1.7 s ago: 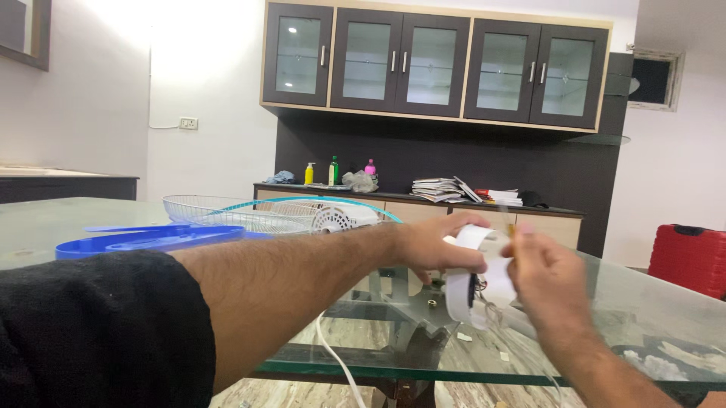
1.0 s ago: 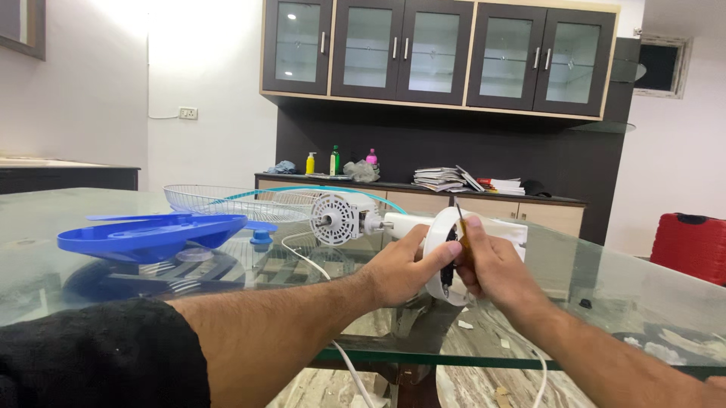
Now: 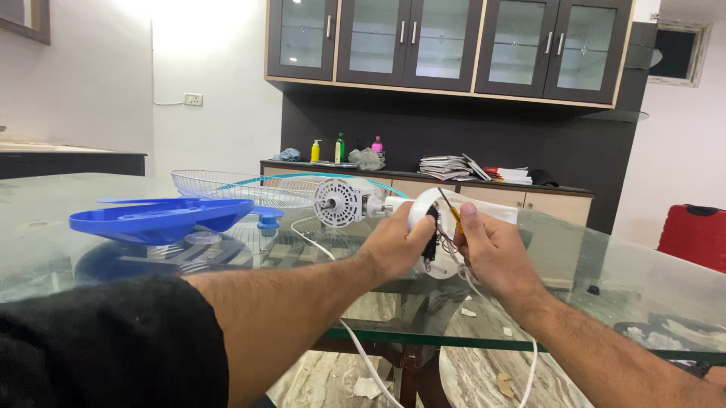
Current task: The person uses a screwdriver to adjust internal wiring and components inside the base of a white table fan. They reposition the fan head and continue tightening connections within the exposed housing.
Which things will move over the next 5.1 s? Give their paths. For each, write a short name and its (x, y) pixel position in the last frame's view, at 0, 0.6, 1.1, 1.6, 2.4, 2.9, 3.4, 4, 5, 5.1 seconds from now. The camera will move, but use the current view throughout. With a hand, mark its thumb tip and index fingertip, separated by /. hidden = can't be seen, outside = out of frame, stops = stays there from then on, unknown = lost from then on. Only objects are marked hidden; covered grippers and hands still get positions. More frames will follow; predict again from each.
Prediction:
white table fan body: (437, 230) (431, 230) (416, 226) (413, 222) stops
yellow-handled screwdriver: (455, 212) (457, 214) (435, 220) (417, 217) (398, 213) (390, 213) (394, 229) (392, 217) stops
left hand: (430, 219)/(421, 213) (419, 234)/(427, 224) (388, 222)/(397, 212) (390, 225)/(388, 217) (374, 213)/(383, 190) (379, 208)/(380, 190) (381, 208)/(380, 190) (288, 200)/(297, 199) (287, 224)/(271, 227) (317, 197)/(301, 200)
right hand: (469, 208)/(457, 250) (470, 207)/(460, 250) (448, 218)/(450, 252) (426, 230)/(426, 230) (414, 223)/(406, 228) (403, 228)/(396, 225) (400, 237)/(396, 241) (406, 231)/(399, 232) stops

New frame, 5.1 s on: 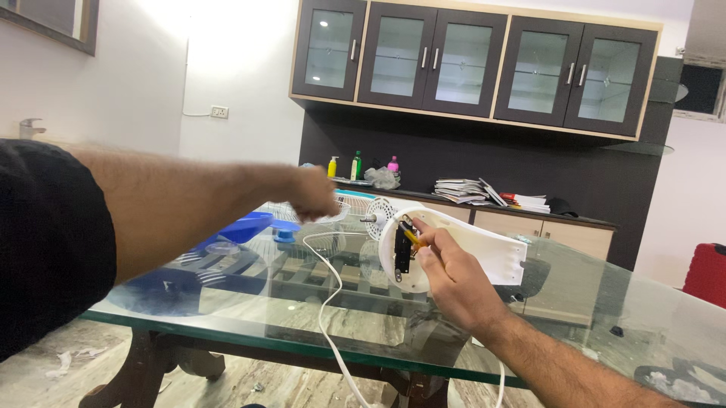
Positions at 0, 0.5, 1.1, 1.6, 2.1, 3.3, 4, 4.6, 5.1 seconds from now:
yellow-handled screwdriver: (412, 238) (452, 231) (445, 230) (436, 222) (427, 216) (423, 210) (443, 213) (452, 213) (452, 216)
left hand: (334, 214)/(319, 216) (433, 224)/(429, 226) (427, 227)/(418, 237) (394, 227)/(404, 205) (408, 223)/(411, 214) (414, 222)/(413, 216) (417, 218)/(410, 214) (418, 217)/(432, 206) (419, 219)/(430, 206)
right hand: (425, 252)/(417, 255) (429, 241)/(438, 239) (431, 240)/(434, 240) (419, 232)/(422, 234) (413, 222)/(419, 229) (415, 221)/(427, 223) (414, 220)/(451, 226) (417, 221)/(461, 224) (419, 225)/(461, 225)

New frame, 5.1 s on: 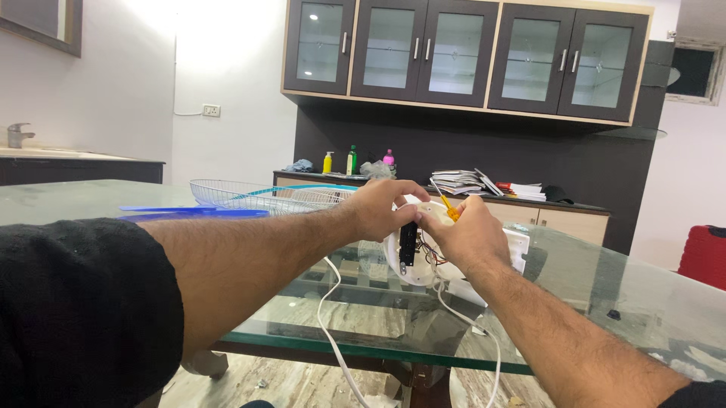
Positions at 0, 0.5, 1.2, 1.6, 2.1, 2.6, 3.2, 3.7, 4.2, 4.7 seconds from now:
yellow-handled screwdriver: (449, 207) (449, 237) (440, 238) (438, 237) (439, 228) stops
right hand: (417, 218)/(458, 217) (440, 238)/(442, 241) (434, 243)/(434, 248) (431, 242)/(432, 247) (434, 233)/(447, 231) (444, 219)/(447, 233) (442, 224)/(442, 226) (444, 227)/(441, 230) (445, 224)/(443, 226) (440, 234)/(442, 226)

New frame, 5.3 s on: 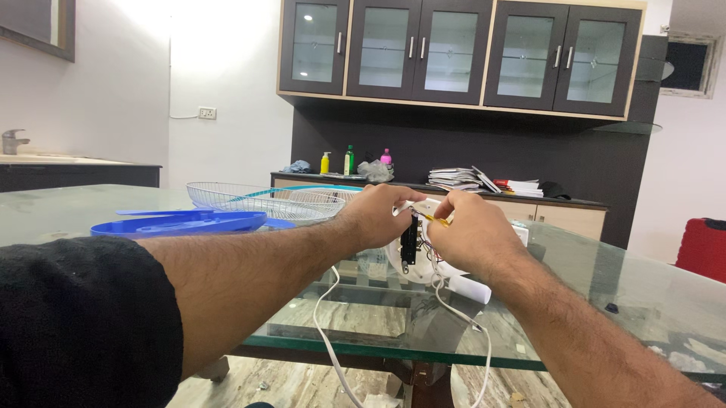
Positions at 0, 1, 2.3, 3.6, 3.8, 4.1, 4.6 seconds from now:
yellow-handled screwdriver: (437, 220) (428, 216) (426, 219) (422, 222) (421, 220) (420, 215) (426, 216)
right hand: (439, 226)/(443, 222) (441, 219)/(447, 230) (432, 225)/(442, 258) (434, 232)/(433, 243) (430, 227)/(430, 257) (427, 231)/(437, 236) (440, 217)/(435, 233)

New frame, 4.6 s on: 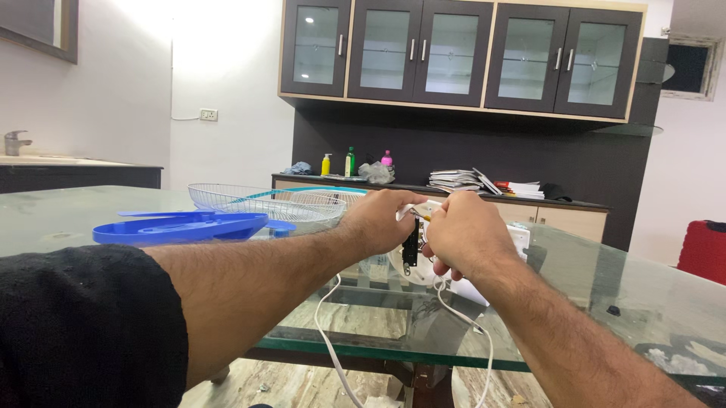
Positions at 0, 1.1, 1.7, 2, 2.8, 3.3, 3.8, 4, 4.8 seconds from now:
white table fan body: (427, 241) (427, 242) (429, 242) (429, 242) (445, 242) (444, 242) stops
yellow-handled screwdriver: (427, 218) (434, 226) (424, 219) (431, 221) (470, 241) (467, 244) (460, 243) stops
left hand: (408, 219)/(421, 206) (405, 222)/(410, 202) (409, 220)/(411, 206) (405, 224)/(411, 207) (420, 225)/(423, 210) (415, 255)/(423, 201) (405, 256)/(419, 201) stops
right hand: (440, 218)/(435, 235) (436, 242)/(450, 235) (436, 230)/(440, 252) (441, 240)/(442, 255) (462, 244)/(463, 236) (457, 245)/(460, 237) (457, 248)/(457, 234) (452, 249)/(452, 235) (450, 249)/(451, 228)

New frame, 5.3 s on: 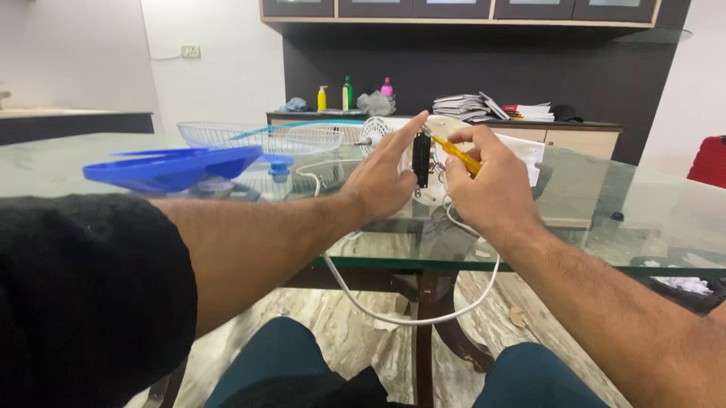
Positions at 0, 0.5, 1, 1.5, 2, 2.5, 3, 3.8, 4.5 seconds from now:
yellow-handled screwdriver: (455, 152) (473, 149) (466, 151) (467, 147) (466, 150) (464, 149) (456, 132) (445, 134) (453, 131)
left hand: (406, 177)/(424, 110) (410, 157)/(419, 114) (411, 157)/(418, 114) (411, 156)/(418, 115) (411, 157)/(418, 115) (410, 160)/(416, 121) (411, 156)/(419, 114) (408, 160)/(416, 119) (407, 161)/(414, 120)
right hand: (451, 163)/(454, 143) (463, 152)/(466, 139) (456, 151)/(452, 145) (457, 149)/(453, 143) (455, 145)/(454, 144) (456, 146)/(465, 147) (450, 131)/(466, 129) (442, 143)/(458, 133) (442, 133)/(461, 136)

